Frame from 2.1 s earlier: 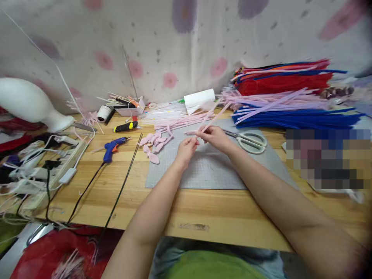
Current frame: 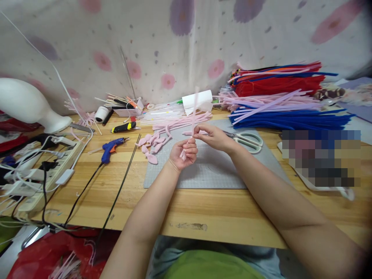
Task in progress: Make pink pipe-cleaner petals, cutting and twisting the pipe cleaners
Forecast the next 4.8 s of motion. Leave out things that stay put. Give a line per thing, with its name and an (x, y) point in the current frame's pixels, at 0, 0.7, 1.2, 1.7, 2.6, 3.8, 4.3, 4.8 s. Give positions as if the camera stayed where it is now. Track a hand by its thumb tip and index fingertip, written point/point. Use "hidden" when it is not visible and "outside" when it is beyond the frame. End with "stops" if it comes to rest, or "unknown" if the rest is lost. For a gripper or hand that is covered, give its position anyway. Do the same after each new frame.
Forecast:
pink pipe-cleaner petal with long ends: (192, 137) (194, 137) (192, 140) (191, 136) (185, 137) (189, 141) (200, 140) (200, 142)
left hand: (191, 140)/(188, 142) (195, 140)/(197, 143) (194, 135)/(194, 136) (193, 136)/(194, 135) (184, 132)/(184, 135) (191, 133)/(193, 140) (201, 137)/(206, 141) (201, 137)/(206, 145)
right hand: (193, 136)/(195, 138) (195, 135)/(195, 137) (196, 135)/(195, 136) (195, 134)/(193, 135) (185, 140)/(185, 142) (191, 134)/(189, 136) (198, 127)/(200, 131) (195, 133)/(197, 138)

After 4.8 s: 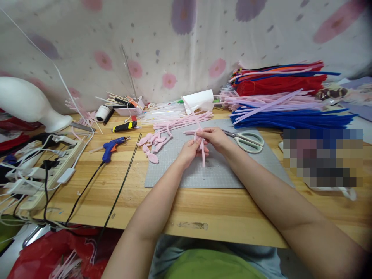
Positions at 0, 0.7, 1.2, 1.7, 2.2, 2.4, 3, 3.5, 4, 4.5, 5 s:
pink pipe-cleaner petal with long ends: (201, 142) (206, 135) (203, 138) (198, 140) (198, 139) (198, 141) (187, 136) (146, 124) (153, 132) (156, 132) (201, 145)
small pink pipe-cleaner petal with stem: (163, 143) (163, 143) (163, 143) (163, 143) (163, 143) (163, 143) (163, 143) (162, 141) (176, 132) stops
left hand: (203, 136)/(207, 144) (196, 137)/(198, 137) (201, 139)/(202, 140) (200, 136)/(202, 138) (202, 138)/(202, 141) (203, 138)/(203, 140) (191, 134)/(193, 136) (150, 122)/(152, 120) (158, 130)/(160, 129) (158, 128)/(159, 128) (206, 142)/(210, 146)
right hand: (197, 132)/(198, 137) (203, 129)/(208, 136) (199, 126)/(205, 135) (196, 130)/(196, 136) (194, 131)/(196, 137) (195, 130)/(197, 135) (195, 130)/(190, 134) (174, 143)/(166, 136) (179, 138)/(178, 139) (186, 136)/(181, 125) (196, 132)/(193, 136)

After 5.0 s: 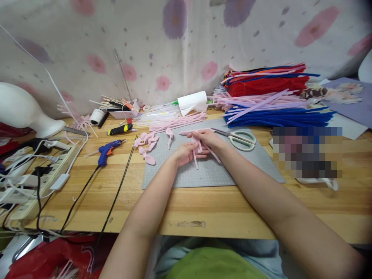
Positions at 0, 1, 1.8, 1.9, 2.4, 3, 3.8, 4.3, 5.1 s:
pink pipe-cleaner petal with long ends: (196, 145) (196, 138) (194, 138) (194, 138) (177, 132) (188, 135) (193, 137) (193, 134) (185, 131)
left hand: (201, 142)/(205, 145) (197, 137)/(200, 142) (198, 145)/(199, 146) (198, 145)/(200, 146) (183, 135)/(185, 135) (195, 141)/(196, 143) (198, 141)/(200, 144) (197, 139)/(199, 142) (190, 136)/(193, 137)

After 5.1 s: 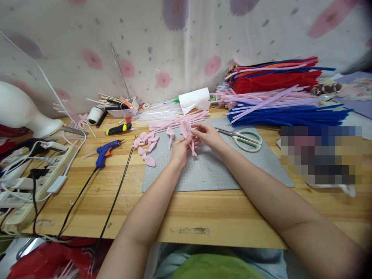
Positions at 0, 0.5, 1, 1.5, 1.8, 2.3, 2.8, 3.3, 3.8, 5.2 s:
pink pipe-cleaner petal with long ends: (187, 131) (201, 139) (200, 141) (201, 141) (198, 140) (197, 138) (198, 138) (192, 133) (178, 131) (194, 143)
left hand: (192, 136)/(196, 137) (202, 149)/(205, 151) (202, 148)/(205, 151) (204, 147)/(207, 150) (202, 144)/(205, 146) (201, 142)/(203, 144) (201, 143)/(206, 145) (196, 139)/(199, 140) (183, 133)/(187, 134) (199, 148)/(199, 151)
right hand: (190, 131)/(190, 128) (202, 127)/(198, 130) (200, 130)/(197, 132) (199, 128)/(197, 129) (196, 131)/(196, 136) (196, 127)/(195, 131) (197, 126)/(199, 133) (192, 129)/(190, 132) (192, 135)/(190, 135) (193, 140)/(190, 142)

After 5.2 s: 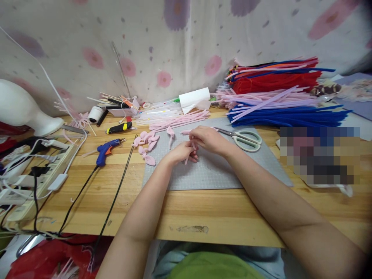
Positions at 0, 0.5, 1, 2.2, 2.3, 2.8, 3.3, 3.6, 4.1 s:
pink pipe-cleaner petal with long ends: (194, 143) (197, 140) (208, 142) (194, 130) (193, 130) (194, 130) (199, 130) stops
left hand: (199, 148)/(198, 150) (204, 144)/(199, 150) (210, 148)/(208, 153) (193, 136)/(196, 142) (192, 136)/(195, 141) (196, 135)/(194, 137) (201, 137)/(199, 139) (201, 139)/(199, 140) (201, 139)/(195, 141)
right hand: (193, 140)/(190, 142) (195, 135)/(193, 136) (205, 129)/(203, 127) (195, 138)/(199, 131) (194, 139)/(199, 132) (195, 140)/(197, 134) (193, 136)/(196, 134) (194, 136)/(195, 132) (194, 137)/(196, 135)

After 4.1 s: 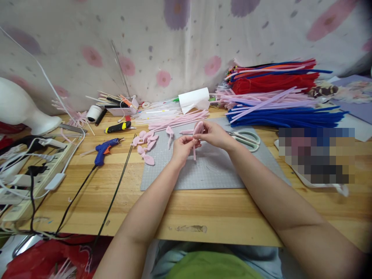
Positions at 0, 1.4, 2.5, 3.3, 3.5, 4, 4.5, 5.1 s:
pink pipe-cleaner petal with long ends: (198, 129) (191, 128) (200, 129) (191, 127) (192, 127) (192, 128) (188, 127) (193, 128)
left hand: (200, 139)/(194, 141) (197, 135)/(195, 136) (198, 136)/(194, 136) (194, 133)/(193, 135) (196, 134)/(194, 136) (195, 133)/(194, 135) (191, 132)/(191, 133) (194, 136)/(194, 138)

